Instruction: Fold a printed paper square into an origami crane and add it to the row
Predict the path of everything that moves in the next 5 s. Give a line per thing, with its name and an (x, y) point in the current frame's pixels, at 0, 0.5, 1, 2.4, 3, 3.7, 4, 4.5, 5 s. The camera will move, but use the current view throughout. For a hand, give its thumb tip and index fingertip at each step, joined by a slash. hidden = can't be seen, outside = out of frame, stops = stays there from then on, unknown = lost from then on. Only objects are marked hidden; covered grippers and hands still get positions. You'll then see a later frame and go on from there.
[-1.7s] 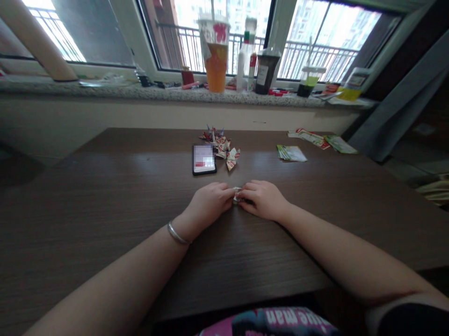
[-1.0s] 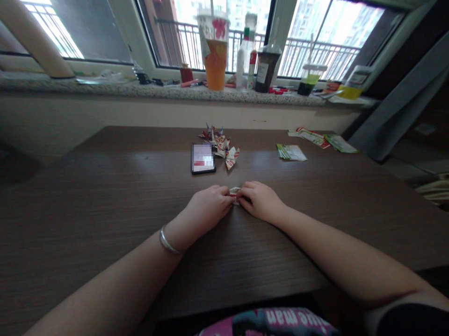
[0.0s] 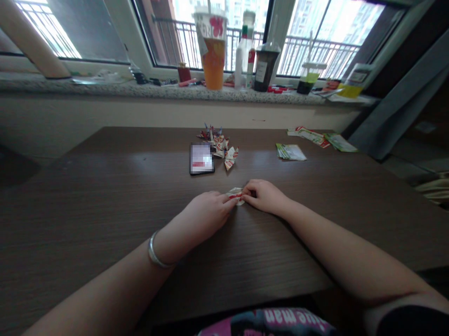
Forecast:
left hand: (228, 211)/(241, 200) (228, 209)/(244, 199) (228, 210)/(240, 200) (231, 206)/(239, 197) (227, 205)/(238, 198) (228, 202)/(238, 199) (229, 202)/(239, 196) (228, 202)/(240, 198) (234, 200)/(236, 190)
right hand: (242, 197)/(245, 200) (245, 195)/(246, 198) (244, 195)/(246, 197) (243, 192)/(249, 194) (245, 193)/(253, 195) (246, 194)/(244, 188) (245, 194)/(243, 190) (242, 196)/(242, 192) (239, 201)/(239, 195)

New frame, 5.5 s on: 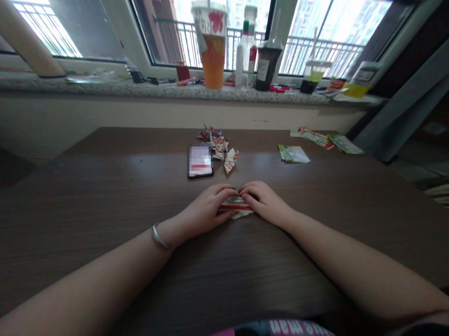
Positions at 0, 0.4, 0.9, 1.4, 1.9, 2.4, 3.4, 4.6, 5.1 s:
left hand: (232, 212)/(238, 197) (231, 209)/(235, 190) (231, 207)/(233, 196) (227, 205)/(233, 198) (230, 209)/(237, 205) (230, 212)/(238, 207) stops
right hand: (241, 197)/(239, 197) (242, 199)/(242, 200) (243, 200)/(242, 200) (246, 201)/(244, 202) (242, 208)/(241, 205) (245, 210)/(245, 209) (240, 211)/(239, 209) (241, 203)/(248, 205) (242, 202)/(248, 205)

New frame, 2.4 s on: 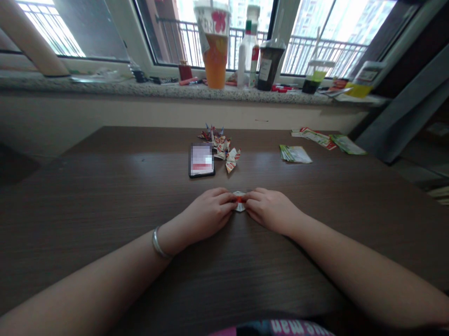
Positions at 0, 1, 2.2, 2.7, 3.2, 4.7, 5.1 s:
left hand: (232, 211)/(240, 206) (227, 211)/(235, 208) (231, 214)/(239, 209) (230, 215)/(238, 208) (231, 215)/(238, 209) (234, 223)/(241, 209) (237, 226)/(245, 206)

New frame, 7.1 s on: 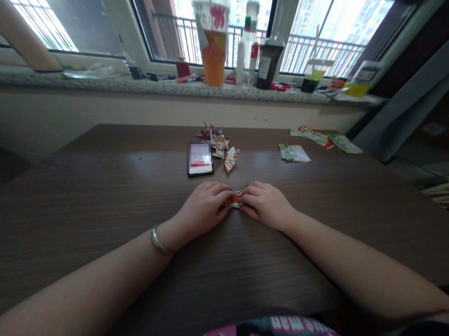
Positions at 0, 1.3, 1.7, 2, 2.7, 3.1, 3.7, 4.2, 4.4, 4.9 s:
left hand: (231, 204)/(234, 198) (227, 211)/(235, 207) (228, 211)/(235, 205) (228, 211)/(234, 205) (230, 213)/(231, 209) (230, 215)/(230, 211) (227, 214)/(229, 207) (227, 215)/(228, 208) (228, 210)/(228, 208) (230, 204)/(227, 206)

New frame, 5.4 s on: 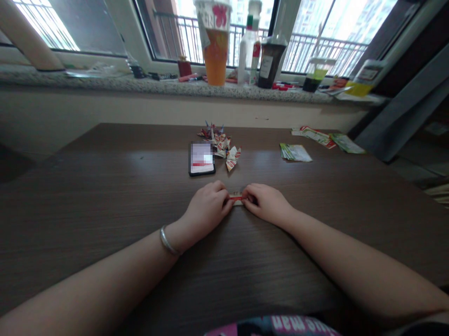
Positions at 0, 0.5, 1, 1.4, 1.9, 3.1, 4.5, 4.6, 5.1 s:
left hand: (232, 201)/(226, 203) (231, 200)/(229, 196) (234, 200)/(235, 198) (235, 202)/(237, 201) (234, 203)/(235, 203) (235, 200)/(235, 200) (235, 204)/(232, 203) (235, 204)/(231, 204) (234, 205)/(230, 208)

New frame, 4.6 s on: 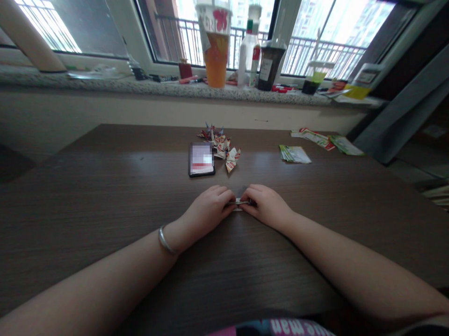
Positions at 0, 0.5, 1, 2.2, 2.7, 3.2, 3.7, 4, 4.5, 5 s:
left hand: (235, 205)/(231, 206) (234, 206)/(229, 210) (231, 206)/(232, 208) (232, 204)/(235, 207) (233, 205)/(241, 202) (232, 208)/(242, 202) (236, 209)/(243, 203) (238, 206)/(237, 205) stops

